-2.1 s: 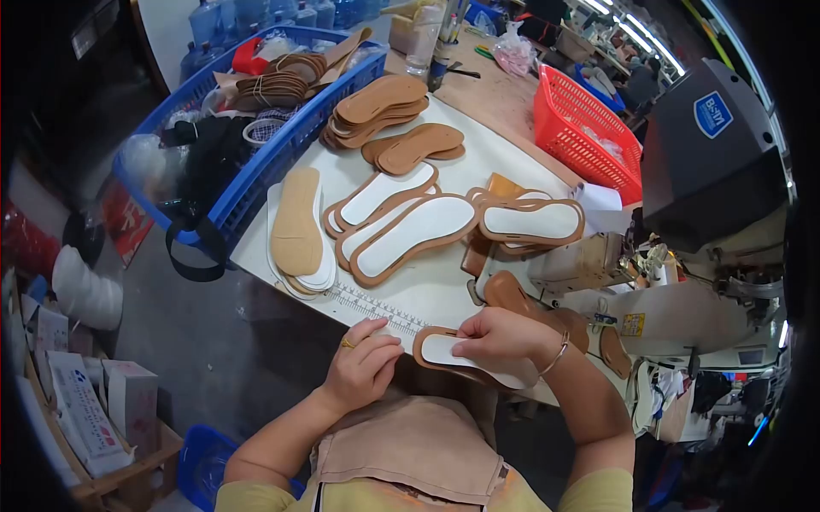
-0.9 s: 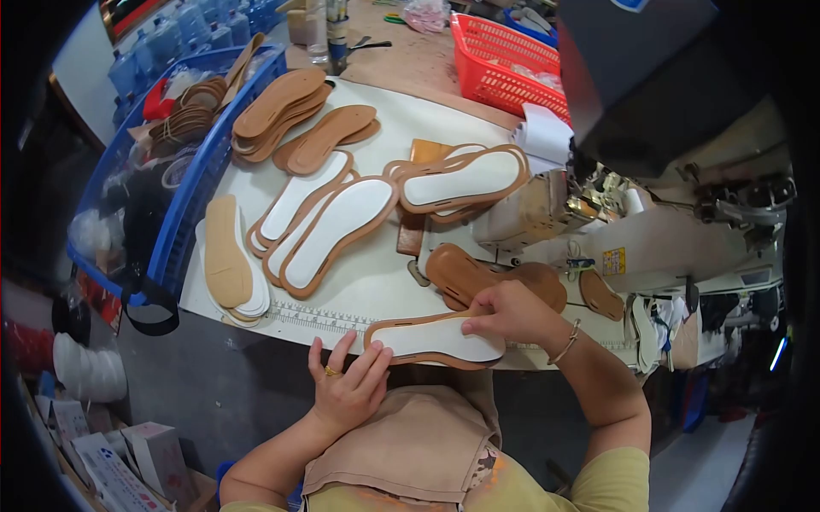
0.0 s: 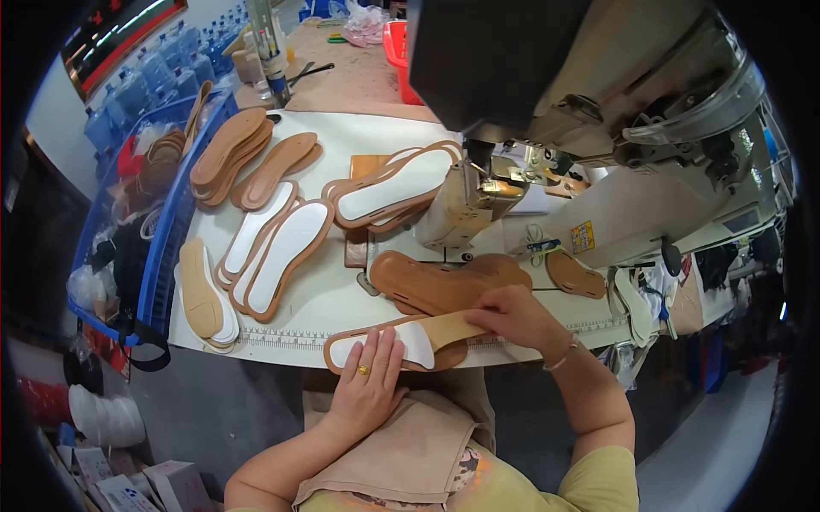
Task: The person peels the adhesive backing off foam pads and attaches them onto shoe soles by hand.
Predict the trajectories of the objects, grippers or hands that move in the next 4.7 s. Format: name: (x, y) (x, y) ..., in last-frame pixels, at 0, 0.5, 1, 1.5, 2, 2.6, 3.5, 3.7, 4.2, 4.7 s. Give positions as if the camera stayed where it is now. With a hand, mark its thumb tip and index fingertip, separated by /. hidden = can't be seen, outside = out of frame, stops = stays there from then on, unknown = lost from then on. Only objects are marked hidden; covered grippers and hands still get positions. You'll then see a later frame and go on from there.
white foam pad: (382, 348) (397, 343) (385, 351) (271, 238) (275, 220) (275, 220) (275, 220) (282, 214) (267, 221) (258, 216)
brown shoe sole: (395, 351) (398, 346) (386, 354) (271, 243) (277, 226) (277, 226) (277, 226) (285, 220) (271, 226) (265, 221)
tan backing paper: (454, 329) (572, 373) hidden hidden hidden hidden hidden hidden hidden hidden
white foam pad with tan backing: (199, 288) (199, 288) (199, 288) (199, 288) (190, 276) (220, 285) (542, 255) (529, 273) (545, 288) (545, 288)
brown shoe sole: (433, 284) (433, 284) (440, 287) (435, 287) (390, 330) (394, 336) (395, 334) (395, 334) (385, 336) (384, 336)
left hand: (401, 391)/(397, 342) (409, 395)/(424, 353) (400, 369)/(423, 341) (315, 256)/(283, 212) (219, 280)/(185, 261) (209, 311)/(189, 289) (255, 197)/(244, 184) (290, 237)/(238, 188) (286, 278)/(244, 225) (265, 285)/(236, 225)
right hand: (469, 318)/(474, 319) (599, 369)/(600, 356) (483, 341)/(486, 320) (461, 329)/(466, 285) (410, 393)/(412, 344) (450, 351)/(453, 328) (549, 263)/(550, 244) (513, 285)/(530, 248) (392, 355)/(381, 329) (401, 369)/(396, 337)

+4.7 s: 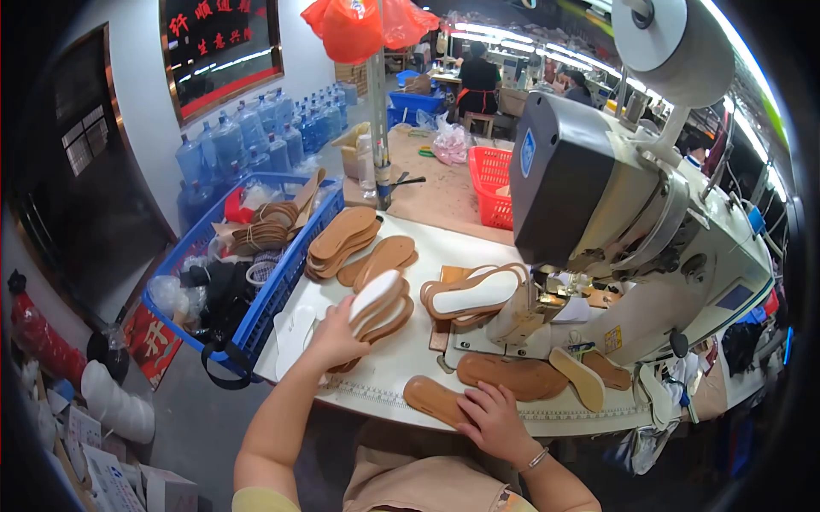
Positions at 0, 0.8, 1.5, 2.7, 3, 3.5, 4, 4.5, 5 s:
white foam pad: (372, 296) (450, 241) stops
brown shoe sole: (375, 301) (452, 245) stops
stack of brown soles with white pads: (378, 315) (458, 254) stops
small stack of brown soles: (381, 260) (379, 259) (449, 348) (500, 375) stops
white foam pad with tan backing: (578, 378) (578, 378) (578, 378) (581, 367) (555, 386) (518, 407) (521, 404) (512, 408) (512, 414)
left hand: (366, 348)/(350, 298) (407, 266)/(384, 248) (418, 374)/(424, 323) (477, 443)/(484, 417) (513, 424)/(519, 413) (506, 408)/(513, 401) (514, 412)/(517, 406) (507, 414)/(505, 414) (506, 416)/(504, 416)
right hand: (461, 428)/(462, 402) (455, 433)/(465, 403) (484, 435)/(507, 413) (571, 366)/(577, 357) (562, 398)/(566, 395) (521, 429)/(531, 419) (518, 425)/(523, 405) (510, 428)/(512, 410) (508, 430)/(513, 410)

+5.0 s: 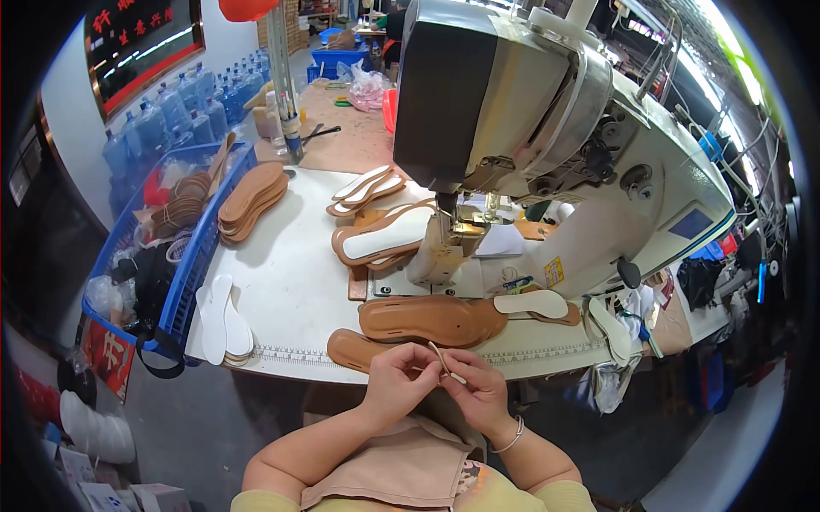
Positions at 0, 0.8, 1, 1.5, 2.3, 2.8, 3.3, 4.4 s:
white foam pad with tan backing: (442, 362) (443, 378) (441, 378) (444, 374) (546, 344) (566, 385) (487, 393) (491, 362)
white foam pad with tan backing: hidden hidden hidden hidden (466, 349) (510, 289) stops
left hand: (436, 364)/(434, 365) (441, 381)/(436, 378) (438, 381)/(432, 379) (443, 382)/(437, 379) (437, 348)/(439, 346) (518, 332)/(514, 318) (476, 383)/(480, 376) (456, 357)/(460, 354)
right hand: (441, 380)/(441, 358) (452, 382)/(449, 374) (447, 382)/(447, 375) (448, 380)/(448, 376) (584, 330)/(577, 330) (588, 377)/(586, 374) (487, 380)/(490, 377) (490, 405)/(541, 380)

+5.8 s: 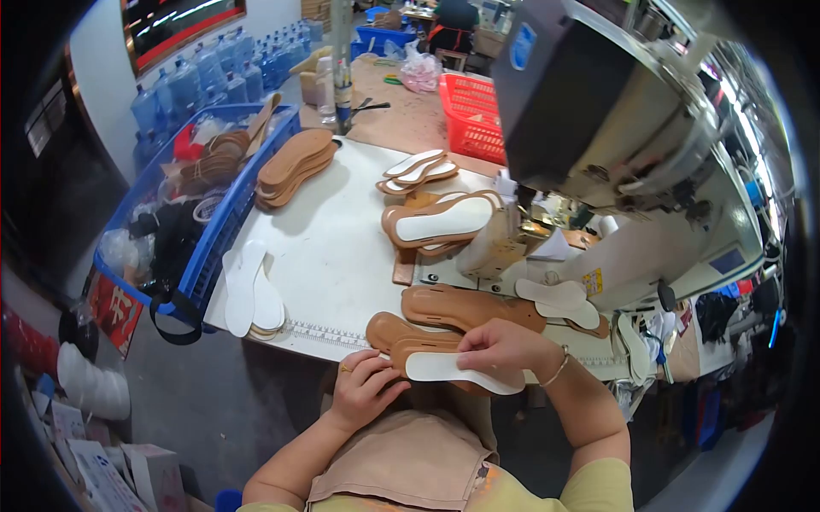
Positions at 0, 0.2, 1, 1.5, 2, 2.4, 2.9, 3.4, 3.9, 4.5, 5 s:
white foam pad with tan backing: (461, 370) (450, 363) (447, 360) (445, 362) (447, 362) (451, 367) stops
tan backing paper: hidden hidden hidden hidden hidden hidden hidden hidden (512, 370) (517, 374) (548, 405)
left hand: (403, 384)/(394, 374) (399, 380)/(392, 373) (396, 378)/(392, 372) (395, 378)/(393, 370) (402, 384)/(405, 363) (401, 386)/(408, 361) unknown
right hand: (461, 365)/(461, 364) (446, 358)/(448, 359) (449, 355)/(451, 357) (444, 358)/(449, 360) (443, 358)/(446, 359) (462, 378)/(452, 355) (497, 372)/(498, 357) (494, 373)/(499, 358) (495, 377)/(504, 362) (505, 383)/(514, 370) (551, 416)/(562, 401)

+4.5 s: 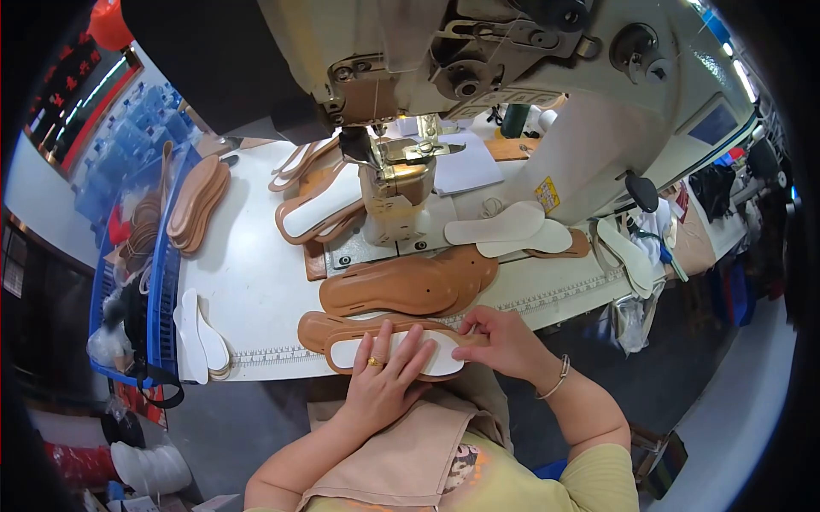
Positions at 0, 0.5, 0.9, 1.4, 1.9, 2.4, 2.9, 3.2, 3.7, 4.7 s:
white foam pad with tan backing: (397, 352) (394, 351) (397, 342) (400, 330) (388, 314) (373, 311) (251, 246) (241, 258) stops
white foam pad with tan backing: (495, 225) (495, 225) (495, 225) (495, 225) (495, 225) (495, 225) (495, 225) (495, 225) (491, 230) (436, 401)
brown shoe sole: (395, 353) (394, 353) (397, 345) (401, 334) (392, 319) (377, 315) (254, 250) (242, 261) stops
brown shoe sole: hidden hidden hidden hidden hidden (422, 324) (437, 342) (403, 361) (381, 327) (387, 329)
tan backing paper: (471, 340) (527, 363) hidden hidden hidden hidden hidden hidden hidden hidden
right hand: (457, 356)/(467, 336) (533, 376)/(543, 353) (447, 378)/(455, 335) (433, 379)/(440, 313) (393, 386)/(393, 311) (380, 366)/(383, 302) (483, 337)/(474, 308) (456, 383)/(451, 344) (469, 243)/(469, 218) (423, 410)/(432, 403)

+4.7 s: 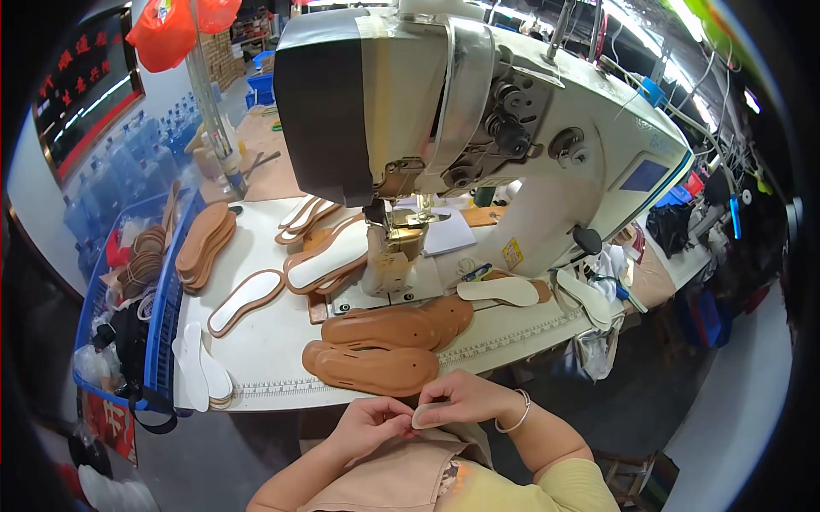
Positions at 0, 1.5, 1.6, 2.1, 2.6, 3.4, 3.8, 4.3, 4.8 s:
white foam pad with tan backing: (429, 417) (383, 415) (393, 419) (372, 364) (371, 371) (372, 373) (377, 373) stops
tan backing paper: hidden hidden (380, 436) hidden hidden hidden (443, 377) (438, 381) (448, 377)
left hand: (406, 419)/(414, 417) (367, 429)/(362, 426) (353, 421)/(348, 415) (322, 398)/(318, 385) (323, 400)/(321, 389) (350, 411)/(326, 370) (349, 411)/(328, 369) (350, 411)/(330, 370) (402, 419)/(387, 368)
right hand: (420, 422)/(426, 418) (389, 408)/(374, 394) (391, 414)/(379, 402) (355, 359)/(358, 361) (351, 367)/(358, 371) (365, 379)/(364, 365) (415, 374)/(424, 371) (414, 372)/(429, 370) (437, 371)/(449, 368)

